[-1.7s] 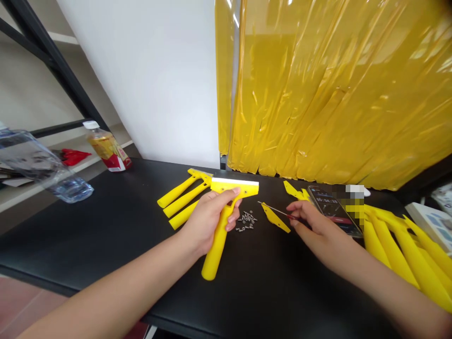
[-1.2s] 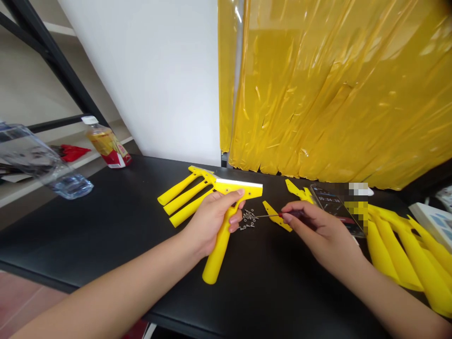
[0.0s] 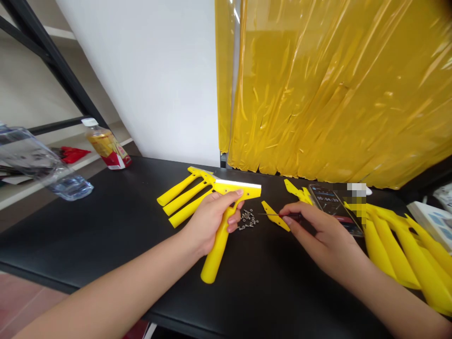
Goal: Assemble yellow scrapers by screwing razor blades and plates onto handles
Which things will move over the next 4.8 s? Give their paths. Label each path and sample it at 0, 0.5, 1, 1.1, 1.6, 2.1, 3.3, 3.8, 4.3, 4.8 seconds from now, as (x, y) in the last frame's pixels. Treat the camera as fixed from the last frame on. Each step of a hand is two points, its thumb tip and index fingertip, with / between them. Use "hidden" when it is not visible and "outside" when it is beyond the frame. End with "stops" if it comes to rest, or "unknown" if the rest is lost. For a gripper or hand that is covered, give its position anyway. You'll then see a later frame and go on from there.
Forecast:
yellow scraper with razor blade: (225, 224) (225, 225) (224, 224) (225, 225) (225, 226) (224, 229) (228, 239) (229, 238) (227, 239) (225, 237)
small screwdriver with red and black handle: (284, 216) (280, 222) (281, 221) (281, 221) (285, 219) (300, 214) (309, 216) (310, 217) (299, 227) (302, 232)
small silver screw: hidden hidden hidden (256, 222) (256, 221) (265, 217) (259, 211) (262, 208) (256, 210) (254, 207)
left hand: (245, 190)/(241, 208) (245, 191)/(241, 208) (245, 192)/(241, 208) (245, 192)/(241, 209) (246, 193)/(242, 210) (248, 198)/(241, 211) (256, 208)/(250, 220) (256, 208)/(249, 224) (257, 206)/(247, 225) (254, 203)/(243, 222)
right hand: (286, 221)/(280, 216) (284, 226)/(279, 222) (286, 225)/(280, 220) (286, 226)/(280, 220) (291, 224)/(286, 219) (305, 216)/(302, 212) (320, 221)/(316, 215) (320, 223)/(315, 217) (313, 240)/(304, 232) (319, 242)/(307, 238)

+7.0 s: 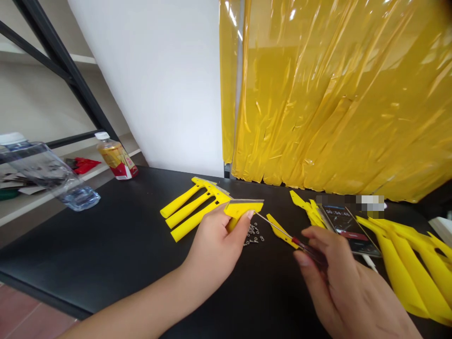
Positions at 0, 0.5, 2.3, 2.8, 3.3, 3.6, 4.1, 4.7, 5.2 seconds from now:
yellow scraper with razor blade: (233, 223) (232, 220) (212, 208) (223, 219) (217, 214) (227, 219) (226, 220) (271, 263) (266, 251)
small screwdriver with red and black handle: (295, 241) (292, 241) (295, 278) (247, 261) (209, 248) (276, 243) (265, 243) (288, 226) (291, 227)
small silver screw: (254, 212) (253, 210) (231, 181) (239, 191) (234, 186) (254, 195) (252, 197) (299, 276) (290, 262)
left hand: (250, 211)/(245, 231) (250, 209)/(244, 229) (228, 184)/(226, 206) (234, 194)/(231, 196) (228, 189)/(230, 192) (243, 192)/(242, 194) (241, 194)/(242, 197) (281, 250)/(278, 245) (270, 238)/(268, 223)
right hand: (303, 256)/(303, 249) (299, 254)/(300, 249) (277, 285)/(272, 306) unknown

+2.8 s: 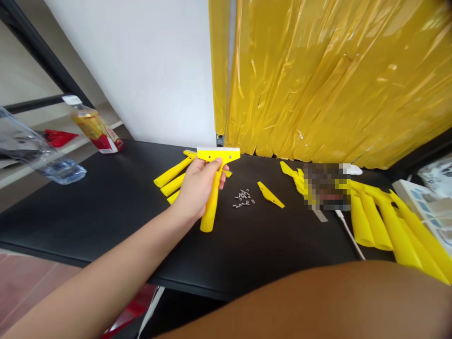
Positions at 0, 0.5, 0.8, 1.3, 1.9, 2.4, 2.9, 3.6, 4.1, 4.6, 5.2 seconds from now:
yellow scraper with razor blade: (214, 183) (208, 179) (218, 182) (218, 183) (258, 212) (254, 205) (252, 205) (254, 213) (258, 211) (245, 201) (218, 181)
small screwdriver with red and black handle: (237, 209) (202, 201) (263, 203) (253, 205) (274, 183) (276, 184) (277, 185) (278, 185) (286, 187) (281, 184) (281, 181)
small silver screw: (230, 156) (224, 152) (244, 160) (242, 161) (280, 218) (274, 210) (271, 210) (279, 219) (281, 218) (275, 199) (243, 163)
left hand: (225, 159)/(222, 162) (219, 155)/(221, 159) (234, 156)/(232, 159) (232, 158)/(232, 162) (266, 201)/(264, 199) (258, 193)/(256, 184) (257, 194)/(258, 186) (264, 197)/(267, 188) (265, 195)/(266, 187) (258, 186)/(260, 185) (228, 158)/(226, 164)

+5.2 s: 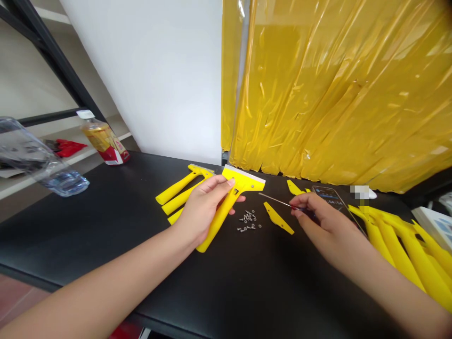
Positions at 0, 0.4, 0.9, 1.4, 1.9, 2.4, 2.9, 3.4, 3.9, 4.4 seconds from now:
small screwdriver with red and black handle: (292, 206) (290, 216) (281, 224) (281, 224) (283, 225) (286, 225) (298, 222) (291, 220) (293, 230) (295, 231)
small silver screw: hidden hidden hidden hidden hidden (261, 228) (276, 229) (265, 230) (272, 239) (274, 240)
right hand: (291, 212)/(292, 206) (291, 215)/(290, 214) (277, 226)/(275, 225) (278, 227)/(275, 226) (284, 227)/(280, 226) (289, 227)/(284, 225) (299, 222)/(299, 226) (292, 218)/(291, 221) (294, 229)/(293, 233) (295, 227)/(296, 233)

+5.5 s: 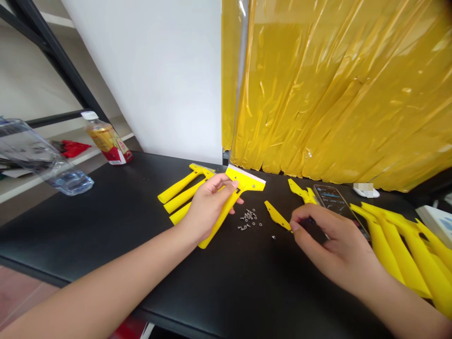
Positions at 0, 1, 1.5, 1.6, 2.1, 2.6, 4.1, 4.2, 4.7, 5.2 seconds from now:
yellow scraper with razor blade: (227, 204) (228, 208) (231, 217) (234, 220) (235, 224) (235, 227) (242, 225) (241, 223) (234, 219) (232, 211)
small screwdriver with red and black handle: (295, 229) (296, 226) (307, 233) (310, 229) (296, 227) (296, 227) (291, 229) (288, 225) (286, 220) (282, 215)
small silver screw: (254, 186) (255, 190) (262, 204) (266, 210) hidden hidden hidden hidden hidden hidden
small silver screw: (273, 237) (273, 236) (263, 223) (258, 210) (255, 208) (253, 204) (256, 207) (254, 204) (249, 199) (245, 195)
left hand: (241, 182)/(237, 186) (241, 183)/(239, 189) (247, 189)/(248, 197) (250, 193)/(251, 202) (253, 197)/(255, 204) (253, 200)/(254, 207) (260, 204)/(257, 217) (257, 202)/(256, 213) (252, 201)/(247, 206) (247, 200)/(243, 203)
right hand: (296, 224)/(295, 228) (298, 221)/(298, 227) (315, 244)/(312, 234) (318, 244)/(315, 228) (303, 244)/(297, 231) (304, 242)/(298, 229) (299, 245)/(291, 241) (297, 240)/(291, 236) (292, 230)/(297, 231) (290, 227)/(288, 226)

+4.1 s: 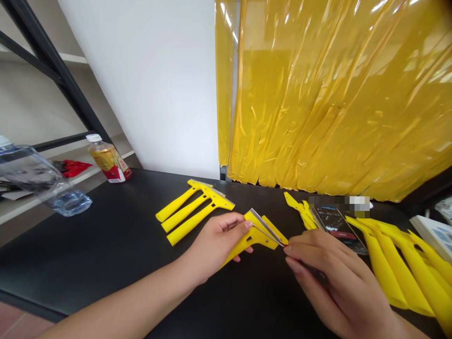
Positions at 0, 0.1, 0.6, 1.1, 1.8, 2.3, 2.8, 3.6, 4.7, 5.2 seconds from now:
yellow scraper with razor blade: (240, 244) (240, 242) (232, 239) (229, 231) (232, 229) (232, 229) (233, 227) (233, 226) (163, 202) (160, 206)
small screwdriver with red and black handle: (287, 248) (284, 244) (282, 238) (279, 233) (278, 236) (277, 233) (276, 233) (274, 236) (312, 217) hidden
small silver screw: (253, 225) (251, 222) (246, 217) (242, 213) (243, 213) (243, 212) hidden hidden hidden hidden
left hand: (257, 222)/(255, 234) (254, 220)/(254, 230) (249, 219)/(244, 224) (244, 218)/(241, 221) (244, 218)/(242, 220) (244, 219)/(241, 219) (243, 216)/(240, 218) (239, 215)/(241, 213) (179, 187)/(179, 182) (241, 263)/(245, 228)
right hand: (295, 264)/(286, 261) (293, 259)/(286, 255) (288, 249)/(293, 249) (286, 245)/(284, 244) (283, 246)/(283, 249) (282, 243)/(280, 243) (281, 243)/(276, 236) (277, 239)/(275, 260) (313, 220)/(305, 217) unknown

